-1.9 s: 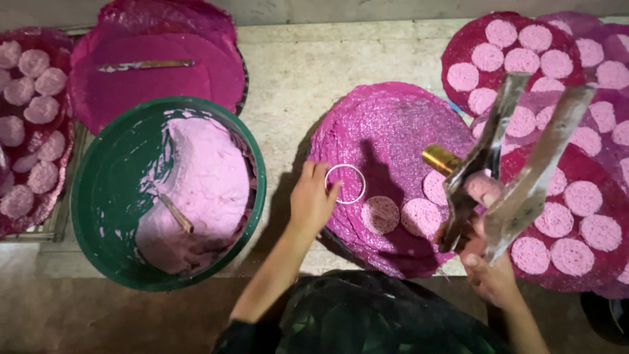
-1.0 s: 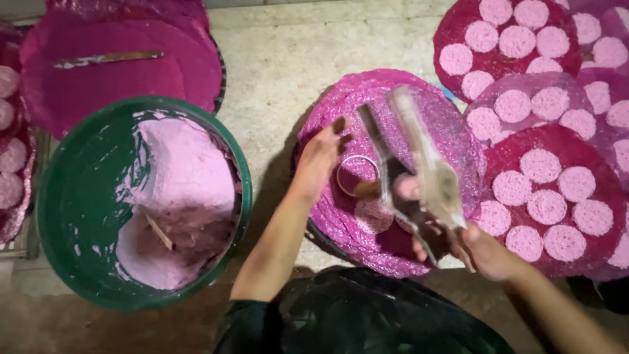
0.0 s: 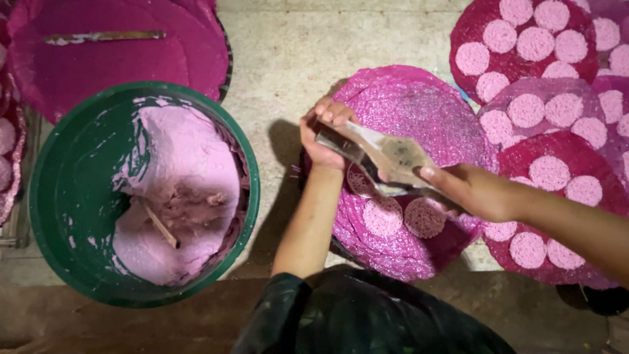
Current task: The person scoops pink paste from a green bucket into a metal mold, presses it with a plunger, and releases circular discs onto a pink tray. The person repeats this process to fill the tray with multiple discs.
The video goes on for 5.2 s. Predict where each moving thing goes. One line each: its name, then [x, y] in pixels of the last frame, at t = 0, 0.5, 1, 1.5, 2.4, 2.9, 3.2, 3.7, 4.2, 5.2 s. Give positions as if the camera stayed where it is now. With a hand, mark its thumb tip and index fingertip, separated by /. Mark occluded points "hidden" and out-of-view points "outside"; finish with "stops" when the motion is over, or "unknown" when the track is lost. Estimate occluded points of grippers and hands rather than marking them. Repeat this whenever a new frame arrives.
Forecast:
white plastic ring: [366, 180] [366, 180] [366, 180] [366, 180] [370, 126] [362, 131] stops
two-handled metal mold with brass barrel: [383, 178] [366, 173] [378, 166] [397, 140] [488, 153] [370, 131] [363, 138] [364, 128] [387, 107] outside
white plunger with wooden crossbar: [396, 155] [379, 152] [391, 145] [436, 145] [534, 153] [384, 107] [372, 116] [368, 105] [396, 87] outside
left hand: [308, 111]/[319, 113] [288, 95]/[304, 102] [305, 89]/[319, 94] [355, 145]/[356, 113] [373, 135]/[369, 89] [300, 55]/[313, 69] [297, 76]/[304, 88] [297, 57]/[304, 72] [315, 35]/[331, 42] outside/[231, 327]
right hand: [419, 169]/[441, 207] [404, 168]/[409, 192] [419, 157]/[421, 185] [462, 174]/[431, 191] [538, 205]/[481, 185] [413, 116]/[419, 146] [398, 125]/[411, 153] [394, 116]/[397, 125] [420, 94]/[427, 87] outside

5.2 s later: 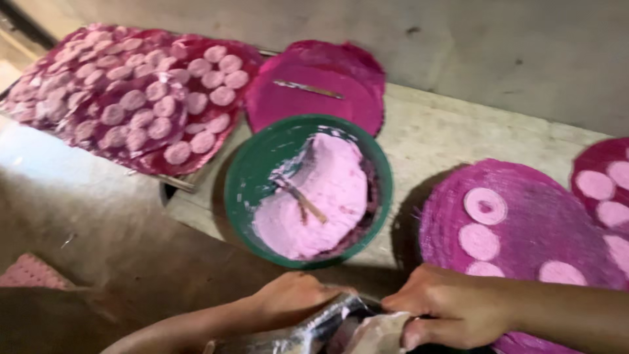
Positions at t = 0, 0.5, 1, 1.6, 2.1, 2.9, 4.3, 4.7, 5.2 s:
two-handled metal mold with brass barrel: [319, 327] [207, 222] [206, 197] [210, 191] [234, 191] [239, 183] [263, 198] [256, 197] [255, 196]
white plunger with wooden crossbar: [375, 335] [262, 188] [206, 149] [212, 146] [265, 138] [267, 146] [302, 171] [293, 160] [290, 157]
narrow wooden spatula: [307, 204] [300, 191] [294, 179] [294, 213] [316, 173] [325, 177] [340, 203] [333, 183] [328, 182]
left hand: [327, 310]/[350, 296] [199, 237]/[238, 229] [224, 192]/[204, 174] [227, 183]/[205, 165] [255, 188]/[244, 158] [253, 185]/[257, 172] [270, 205]/[273, 179] [253, 180]/[255, 185] [257, 192]/[263, 177]
right hand: [413, 339]/[415, 330] [322, 168]/[293, 151] [308, 196]/[306, 182] [307, 217]/[291, 216] [320, 177]/[311, 169] [294, 188]/[283, 176] [292, 210]/[287, 197] [296, 200]/[290, 189] [290, 198]/[287, 189]

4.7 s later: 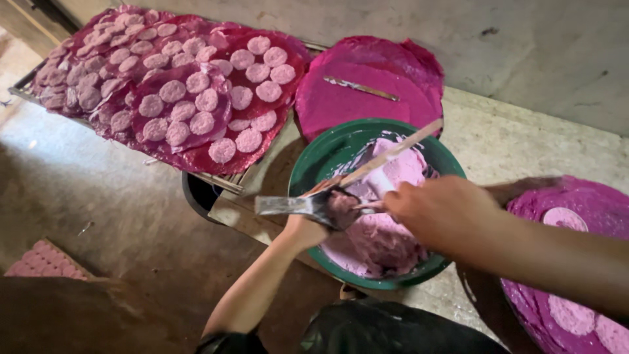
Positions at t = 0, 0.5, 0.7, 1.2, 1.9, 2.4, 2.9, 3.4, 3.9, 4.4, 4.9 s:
white plastic ring: [565, 225] [565, 225] [565, 225] [565, 225] [565, 225] [565, 225] [565, 225] [565, 225] [565, 225] [565, 225] [578, 231]
two-handled metal mold with brass barrel: [332, 207] [329, 206] [332, 209] [303, 176] [315, 166] [534, 280] outside outside outside outside outside
white plunger with wooden crossbar: [374, 169] [368, 165] [372, 172] [319, 124] [353, 109] outside outside outside outside outside outside
narrow wooden spatula: [432, 199] [422, 197] [416, 209] [362, 220] [397, 229] [375, 227] stops
left hand: [328, 189]/[331, 195] [333, 202]/[336, 185] [343, 213]/[344, 191] [320, 176]/[308, 153] [345, 185]/[345, 173] [556, 315]/[558, 289] outside outside [610, 132]/[624, 136] outside [628, 256]/[610, 197]
right hand: [408, 220]/[397, 207] [398, 218]/[390, 206] [372, 226]/[368, 211] [370, 227]/[357, 202] [409, 212]/[401, 183] outside outside outside outside outside outside

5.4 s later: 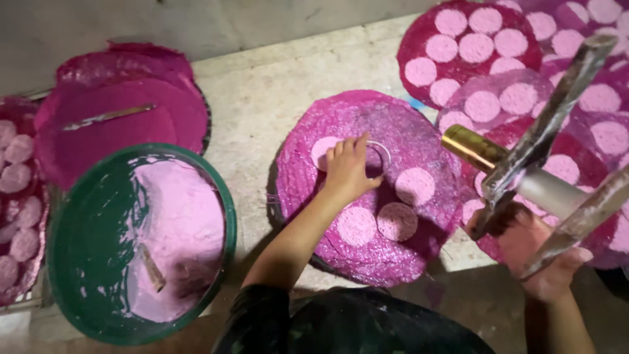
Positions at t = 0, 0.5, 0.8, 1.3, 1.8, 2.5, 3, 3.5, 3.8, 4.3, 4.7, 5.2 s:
white plastic ring: [371, 159] [375, 186] [368, 191] [368, 191] [368, 191] [368, 191] [368, 191] [372, 195] [375, 191] [367, 149] [360, 157] [360, 157]
two-handled metal mold with brass barrel: [517, 169] [520, 191] [414, 204] [372, 188] [376, 188] [373, 184] [370, 172] [448, 170] [485, 177] [482, 171] [431, 168] [360, 152]
white plunger with wooden crossbar: [585, 211] [589, 230] [466, 203] [393, 170] [392, 171] [389, 168] [385, 159] [488, 175] [528, 185] [524, 179] [461, 165] [372, 132]
left hand: [379, 181]/[363, 135] [377, 213]/[370, 203] [369, 174]/[379, 146] [299, 125]/[312, 126] [310, 133]/[321, 134] [303, 123]/[319, 125] [303, 111]/[317, 113] [369, 220]/[372, 160] [373, 215]/[374, 165] [365, 165]/[363, 145] [359, 161]/[356, 137] [299, 96]/[309, 104]
right hand: [584, 258]/[507, 212] [595, 281]/[509, 209] [495, 234]/[467, 252] [421, 178]/[430, 198] [409, 179]/[434, 215] [407, 171]/[425, 208] [407, 169]/[420, 196] [507, 213]/[453, 197] [544, 227]/[475, 203] [551, 226]/[470, 203] [487, 186]/[442, 212] [396, 136]/[415, 167]

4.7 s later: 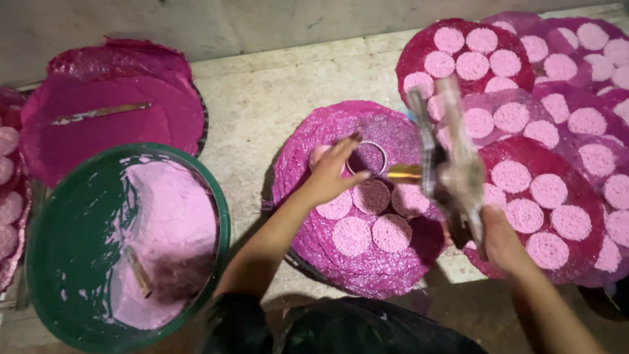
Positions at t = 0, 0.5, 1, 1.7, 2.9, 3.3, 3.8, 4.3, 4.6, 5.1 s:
white plastic ring: [367, 159] [367, 159] [367, 159] [367, 159] [383, 147] [400, 150] [393, 172] stops
two-handled metal mold with brass barrel: [433, 177] [363, 159] [371, 156] [364, 150] [530, 178] [540, 196] outside outside outside outside
white plunger with wooden crossbar: [463, 175] [376, 139] [381, 139] [374, 133] [561, 179] [570, 201] outside outside [55, 326] outside
narrow wooden spatula: [139, 272] [139, 272] [139, 272] [139, 272] [139, 272] [139, 272] [139, 272] [139, 272] [139, 272] [117, 252]
left hand: [362, 167]/[359, 143] [303, 99]/[314, 108] [315, 106]/[322, 115] [314, 96]/[318, 107] [398, 168]/[379, 125] [402, 177]/[400, 157] [320, 338]/[344, 316] outside outside [14, 326]/[2, 327]
right hand: [489, 197]/[443, 221] [400, 144]/[417, 175] [403, 143]/[424, 166] [400, 138]/[416, 163] [570, 224]/[510, 215] [574, 254]/[520, 232] outside/[386, 323] outside [85, 276]/[57, 283] [121, 270]/[120, 250]

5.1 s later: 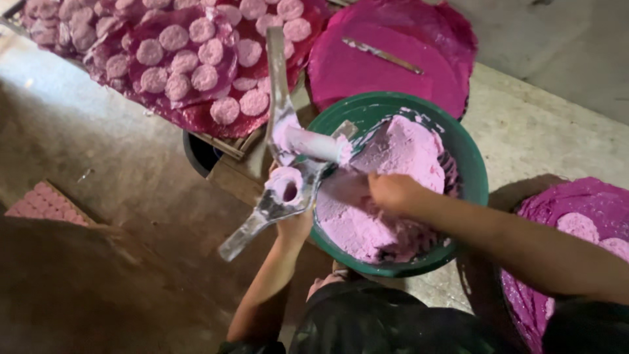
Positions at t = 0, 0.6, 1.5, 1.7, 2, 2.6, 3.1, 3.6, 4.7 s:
two-handled metal mold with brass barrel: [287, 191] [292, 192] [363, 194] [349, 202] [359, 197] [321, 161] [329, 157] [336, 167] [350, 196]
white plunger with wooden crossbar: [295, 141] [302, 145] [396, 152] [393, 166] [402, 152] [334, 97] [332, 93] [338, 92] [392, 151]
narrow wooden spatula: [369, 177] [393, 225] [472, 188] [473, 217] [465, 207] [382, 216] [386, 219] [431, 200] [477, 199]
left hand: [310, 186]/[304, 180] [312, 186]/[303, 177] [373, 210]/[374, 168] [361, 204]/[357, 187] [370, 211]/[369, 178] [343, 159]/[323, 136] [337, 154]/[314, 118] [344, 163]/[329, 126] [358, 202]/[361, 181]
right hand: [374, 196]/[379, 179] [407, 240]/[371, 223] [437, 206]/[412, 192] [440, 231]/[414, 210] [433, 225]/[419, 204] [403, 234]/[381, 198] [397, 231]/[389, 203] [422, 209]/[410, 191] [431, 223]/[420, 206]

